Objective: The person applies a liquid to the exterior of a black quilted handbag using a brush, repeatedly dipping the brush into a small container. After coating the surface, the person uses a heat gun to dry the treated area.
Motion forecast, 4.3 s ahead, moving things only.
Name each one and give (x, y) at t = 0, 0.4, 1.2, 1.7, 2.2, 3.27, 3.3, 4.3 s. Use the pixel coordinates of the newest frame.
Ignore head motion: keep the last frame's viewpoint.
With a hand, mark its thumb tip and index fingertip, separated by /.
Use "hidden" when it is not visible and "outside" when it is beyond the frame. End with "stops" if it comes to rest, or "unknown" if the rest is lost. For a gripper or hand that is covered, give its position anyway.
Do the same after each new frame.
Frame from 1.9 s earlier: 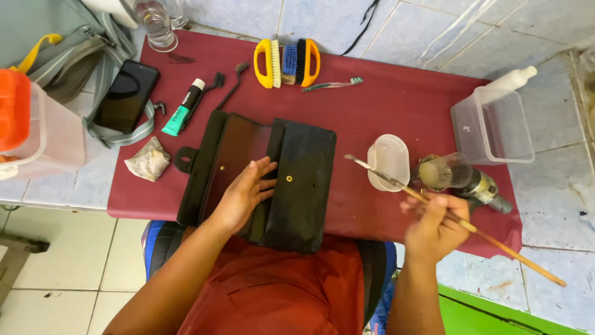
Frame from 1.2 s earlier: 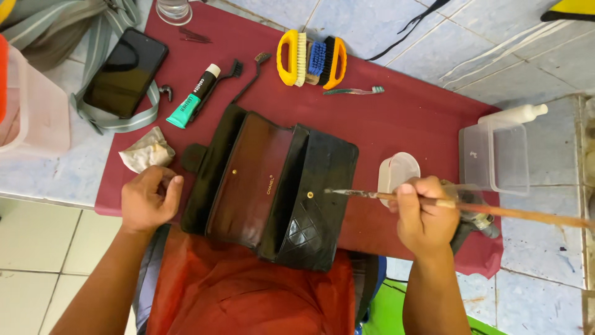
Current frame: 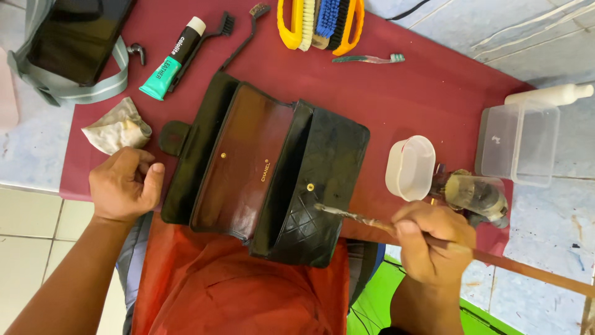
long wooden paintbrush: (465, 249) (431, 289) (421, 292) (473, 213) (468, 176) (462, 263) (462, 271) outside
right hand: (404, 219)/(401, 227) (391, 259)/(394, 264) (395, 266)/(397, 268) (428, 174)/(423, 181) (413, 146)/(411, 153) (406, 221)/(402, 233) (403, 234)/(401, 246) (390, 328)/(388, 317)

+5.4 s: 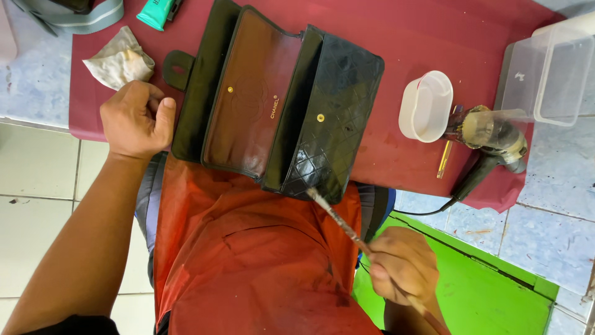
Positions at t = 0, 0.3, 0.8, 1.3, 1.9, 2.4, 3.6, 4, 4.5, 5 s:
long wooden paintbrush: (400, 290) (406, 288) (414, 288) (414, 274) (469, 235) (430, 217) (448, 218) (453, 217) (440, 218) (453, 206)
left hand: (168, 97)/(159, 105) (168, 98)/(158, 99) (188, 109)/(170, 78) (186, 108)/(168, 79) (185, 108)/(166, 82) (181, 106)/(161, 82) (185, 109)/(179, 73) (188, 109)/(178, 72) (186, 114)/(172, 67) (175, 104)/(170, 67)
right hand: (372, 267)/(372, 261) (380, 269)/(377, 262) (374, 254)/(371, 256) (384, 248)/(381, 236) (430, 207)/(420, 212) (397, 190)/(393, 189) (422, 200)/(414, 196) (425, 190)/(418, 191) (399, 204)/(395, 205) (418, 187)/(405, 197)

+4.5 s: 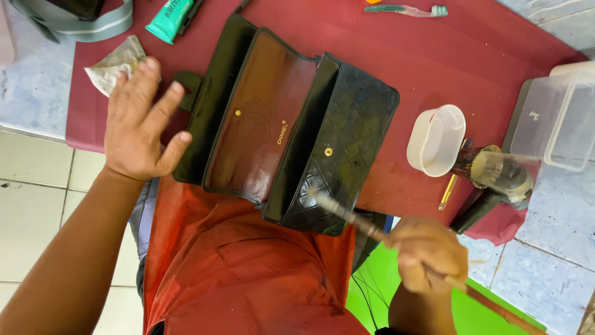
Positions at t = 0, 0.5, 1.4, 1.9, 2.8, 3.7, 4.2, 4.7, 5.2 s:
long wooden paintbrush: (444, 277) (460, 267) (510, 186) (518, 107) (522, 91) (518, 102) (542, 118) outside (567, 260)
left hand: (189, 135)/(179, 85) (179, 124)/(177, 84) (189, 117)/(174, 79) (190, 120)/(174, 80) (188, 119)/(172, 80) (187, 117)/(173, 79) (187, 116)/(174, 77) (182, 114)/(169, 73) (181, 109)/(170, 68)
right hand: (403, 256)/(398, 253) (425, 241)/(410, 245) (488, 159)/(473, 171) (479, 83)/(479, 99) (454, 67)/(448, 81) (457, 75)/(457, 91) (475, 83)/(467, 99) outside (571, 226)/(556, 224)

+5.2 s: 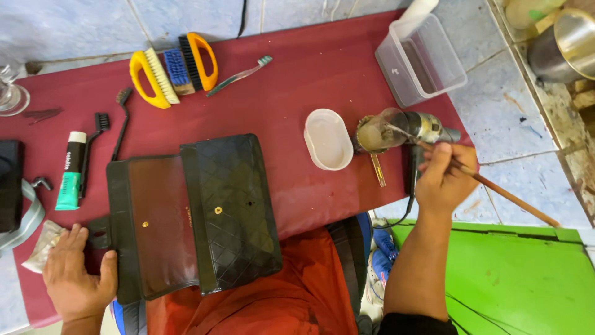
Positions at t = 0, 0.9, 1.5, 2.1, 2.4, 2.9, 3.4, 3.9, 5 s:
long wooden paintbrush: (470, 173) (327, 166) (322, 244) (354, 282) (310, 207) (324, 291) (320, 219) (327, 223) outside
right hand: (447, 146)/(442, 150) (295, 150)/(299, 155) (290, 220)/(295, 221) (332, 267)/(335, 267) (282, 189)/(285, 192) (295, 272)/(298, 270) (289, 201)/(293, 203) (295, 205)/(295, 211) outside/(322, 324)

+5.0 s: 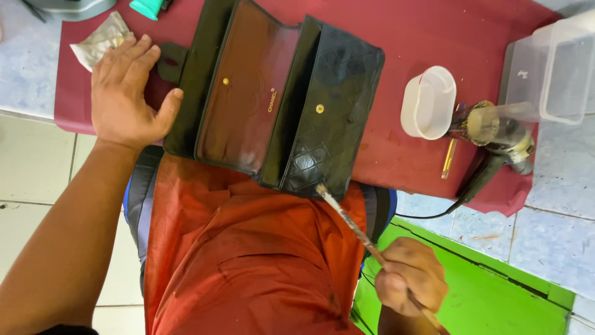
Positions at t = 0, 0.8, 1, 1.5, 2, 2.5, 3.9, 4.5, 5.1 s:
long wooden paintbrush: (407, 294) (384, 307) (387, 322) (377, 309) (391, 327) (417, 310) (407, 299) (458, 272) (467, 269)
right hand: (387, 275)/(384, 266) (363, 271)/(359, 259) (367, 286)/(359, 278) (356, 270)/(351, 261) (371, 296)/(366, 282) (396, 278)/(386, 275) (386, 270)/(384, 261) (435, 229)/(418, 232) (440, 236)/(430, 239)

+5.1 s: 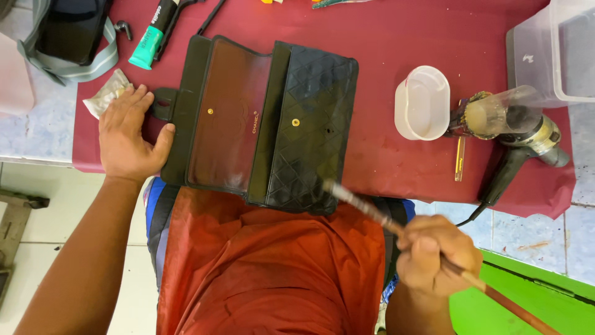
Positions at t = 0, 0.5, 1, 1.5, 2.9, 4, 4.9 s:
long wooden paintbrush: (463, 274) (444, 231) (463, 237) (443, 212) (562, 177) outside (499, 138)
right hand: (427, 239)/(421, 244) (408, 191)/(399, 194) (427, 195)/(418, 200) (403, 169)/(391, 176) (548, 140)/(532, 145) outside (457, 107)/(446, 119)

